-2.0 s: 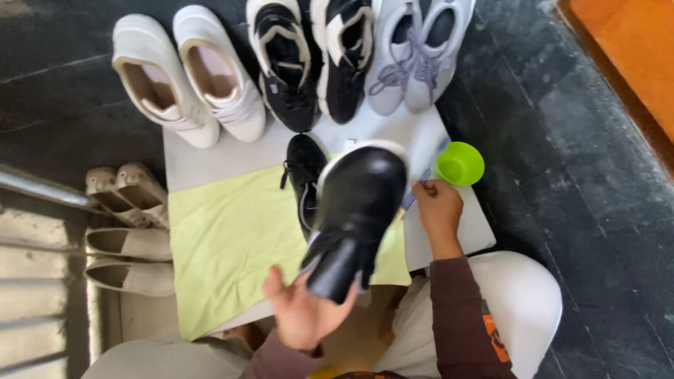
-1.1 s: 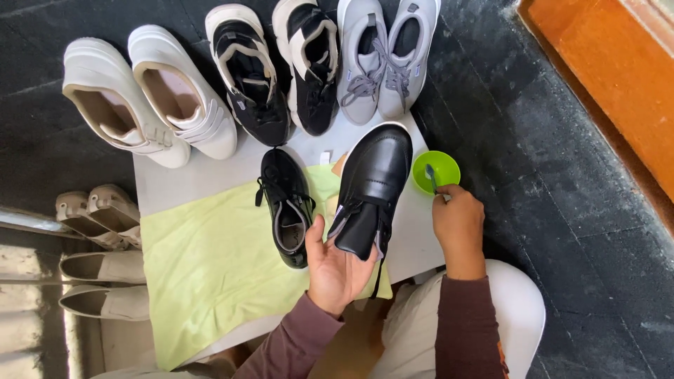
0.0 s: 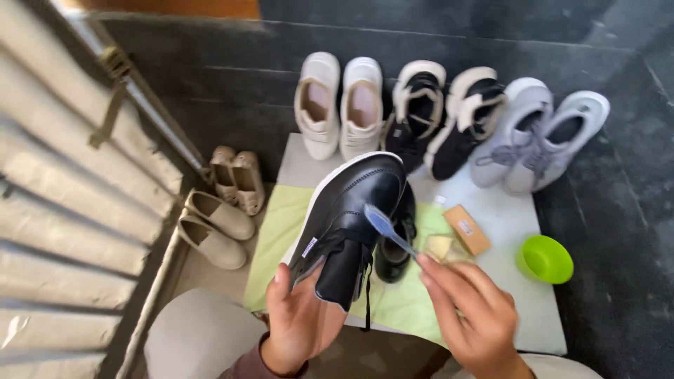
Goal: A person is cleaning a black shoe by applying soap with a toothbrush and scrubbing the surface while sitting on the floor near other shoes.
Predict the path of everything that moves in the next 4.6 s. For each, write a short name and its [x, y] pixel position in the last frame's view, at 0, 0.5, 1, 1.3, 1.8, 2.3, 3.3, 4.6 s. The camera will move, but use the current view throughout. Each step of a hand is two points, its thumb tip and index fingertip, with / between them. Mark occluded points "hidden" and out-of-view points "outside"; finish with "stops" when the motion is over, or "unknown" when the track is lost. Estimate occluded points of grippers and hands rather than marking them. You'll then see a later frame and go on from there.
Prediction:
black sneaker with white sole: [350, 223] [306, 235] [323, 229] [326, 229] [335, 237] [332, 237] [322, 248] [327, 240]
blue toothbrush: [405, 244] [357, 246] [393, 219] [397, 218] [365, 254] [401, 220] [391, 232] [410, 218]
left hand: [283, 263]/[353, 224] [249, 285]/[324, 233] [266, 276]/[337, 233] [264, 266]/[335, 236] [286, 287]/[344, 254] [298, 292]/[348, 251] [368, 309]/[361, 246] [347, 311]/[339, 248]
right hand: [424, 278]/[423, 262] [385, 275]/[373, 258] [413, 246]/[409, 243] [421, 245]/[413, 233] [394, 280]/[381, 262] [423, 247]/[417, 232] [415, 261]/[404, 246] [420, 251]/[422, 236]

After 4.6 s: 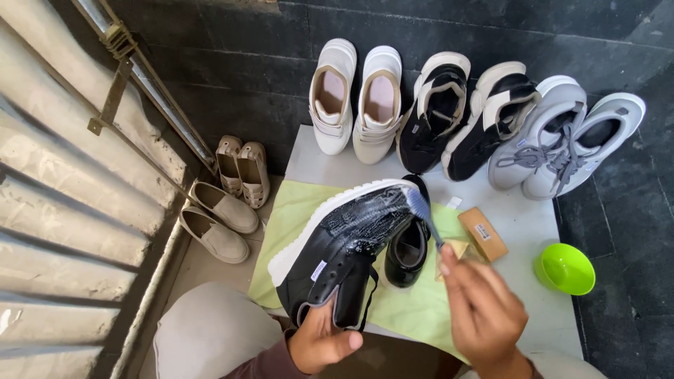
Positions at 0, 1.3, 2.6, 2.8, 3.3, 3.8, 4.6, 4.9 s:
black sneaker with white sole: [340, 249] [367, 262] [352, 254] [339, 247] [335, 232] [349, 242] [340, 236] [336, 239]
blue toothbrush: [434, 232] [423, 238] [434, 238] [431, 249] [403, 256] [402, 251] [393, 256] [404, 251]
left hand: [359, 331]/[352, 258] [295, 260]/[356, 256] [316, 297]/[339, 265] [298, 296]/[326, 266] [271, 265]/[321, 251] [287, 260]/[344, 249] [290, 275]/[329, 245] [286, 284]/[332, 252]
right hand: [444, 269]/[447, 253] [438, 268]/[438, 255] [443, 272]/[446, 260] [442, 278]/[443, 269] [426, 283]/[421, 269] [424, 279]/[421, 267] [420, 284]/[411, 270] [430, 279]/[423, 266]

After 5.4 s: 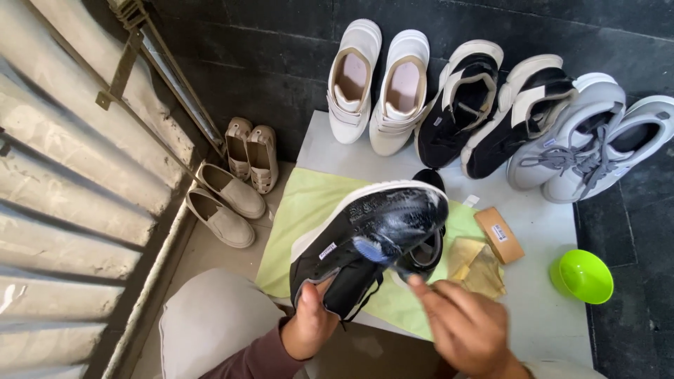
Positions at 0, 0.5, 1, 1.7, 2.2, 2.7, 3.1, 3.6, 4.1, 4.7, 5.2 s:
black sneaker with white sole: [363, 240] [351, 245] [352, 246] [354, 249] [350, 246] [358, 242] [355, 240] [356, 238] [369, 237] [363, 235] [373, 242]
blue toothbrush: [398, 270] [423, 247] [410, 257] [397, 260] [457, 225] [413, 245] [417, 243] [458, 222] [443, 229] [400, 259] [436, 232]
left hand: [308, 286]/[369, 263] [345, 325]/[374, 239] [347, 333]/[383, 243] [360, 339]/[386, 236] [363, 344]/[380, 241] [328, 312]/[381, 239] [317, 355]/[377, 275] [308, 366]/[367, 300] [288, 281]/[369, 254] [281, 266]/[365, 242] [281, 247]/[366, 240]
right hand: [428, 297]/[418, 281] [445, 281]/[441, 267] [442, 290]/[428, 271] [426, 295]/[413, 273] [466, 262]/[469, 246] [435, 282]/[428, 263] [442, 285]/[432, 260] [469, 261]/[472, 244] [460, 266]/[458, 249] [434, 294]/[421, 273] [456, 269]/[453, 255]

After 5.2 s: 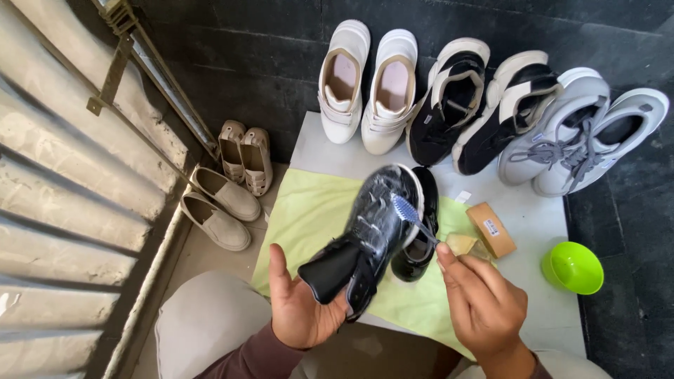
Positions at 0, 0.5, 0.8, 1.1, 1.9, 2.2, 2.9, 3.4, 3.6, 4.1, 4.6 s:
black sneaker with white sole: [365, 242] [371, 256] [354, 250] [358, 256] [342, 231] [340, 219] [316, 210] [354, 224] [345, 217] [357, 228] [357, 236]
blue toothbrush: [425, 231] [424, 242] [402, 265] [408, 259] [377, 279] [375, 284] [380, 291] [388, 267] [375, 288] [385, 267] [403, 258]
left hand: [275, 250]/[359, 241] [278, 232]/[369, 238] [266, 230]/[351, 225] [273, 230]/[359, 234] [253, 230]/[330, 214] [264, 244]/[328, 219] [320, 257]/[317, 218] [334, 273]/[347, 240] [324, 264]/[337, 222] [328, 265]/[346, 236] [321, 266]/[353, 244]
right hand: [446, 266]/[443, 252] [441, 271]/[440, 256] [425, 290]/[420, 275] [430, 289]/[424, 276] [410, 307]/[397, 289] [402, 306]/[391, 293] [410, 307]/[399, 294] [416, 292]/[407, 280] [407, 311]/[393, 292] [409, 289]/[403, 275] [421, 279]/[419, 266]

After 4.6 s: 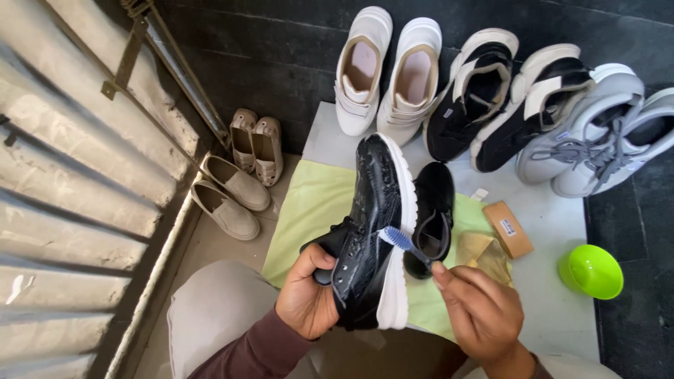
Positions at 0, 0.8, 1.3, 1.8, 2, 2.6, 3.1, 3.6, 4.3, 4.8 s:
black sneaker with white sole: [374, 232] [336, 218] [332, 213] [325, 210] [343, 221] [341, 220] [353, 221] [369, 224] [372, 225] [386, 255]
blue toothbrush: [422, 257] [393, 283] [379, 296] [380, 284] [387, 270] [380, 292] [379, 298] [391, 295] [404, 273] [434, 274]
left hand: [336, 261]/[369, 240] [309, 249]/[336, 224] [304, 244]/[327, 227] [299, 243]/[319, 220] [316, 253]/[342, 232] [311, 250]/[337, 226] [323, 251]/[351, 223] [290, 223]/[354, 219] [280, 223]/[361, 224] [283, 220]/[382, 241]
right hand: [440, 280]/[439, 266] [414, 313]/[409, 297] [399, 322]/[391, 308] [397, 315]/[393, 296] [399, 304]/[399, 292] [399, 319]/[392, 308] [408, 317]/[396, 304] [429, 317]/[412, 301] [447, 298]/[433, 289] [460, 298]/[454, 283]

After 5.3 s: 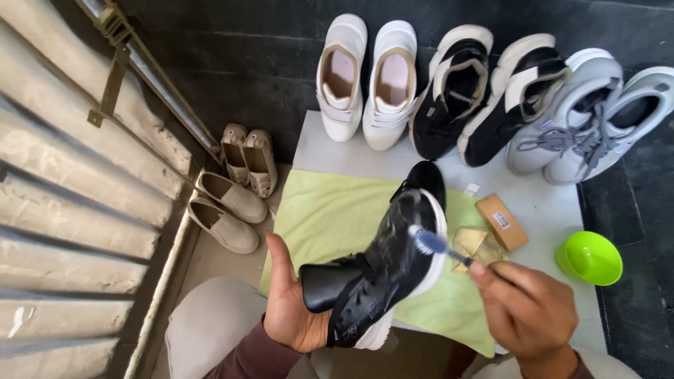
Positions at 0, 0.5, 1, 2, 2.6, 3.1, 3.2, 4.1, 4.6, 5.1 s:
black sneaker with white sole: [384, 268] [375, 256] [371, 250] [357, 233] [362, 240] [343, 253] [343, 250] [400, 242] [435, 241] [403, 230]
blue toothbrush: [459, 257] [450, 254] [468, 228] [396, 267] [446, 237] [436, 231] [390, 266] [443, 264] [506, 271] [465, 283]
left hand: [272, 235]/[386, 250] [266, 242]/[375, 248] [271, 265]/[365, 248] [270, 266]/[362, 245] [276, 259]/[370, 240] [364, 331]/[370, 250] [381, 326]/[377, 251] [434, 321]/[431, 301] [457, 318]/[474, 288] [426, 293]/[445, 254]
right hand: [479, 275]/[476, 269] [481, 275]/[471, 265] [481, 260]/[481, 255] [433, 294]/[415, 281] [473, 269]/[463, 254] [453, 271]/[448, 270] [422, 302]/[408, 280] [472, 308]/[462, 286] [537, 323]/[523, 295] [494, 320]/[486, 310]

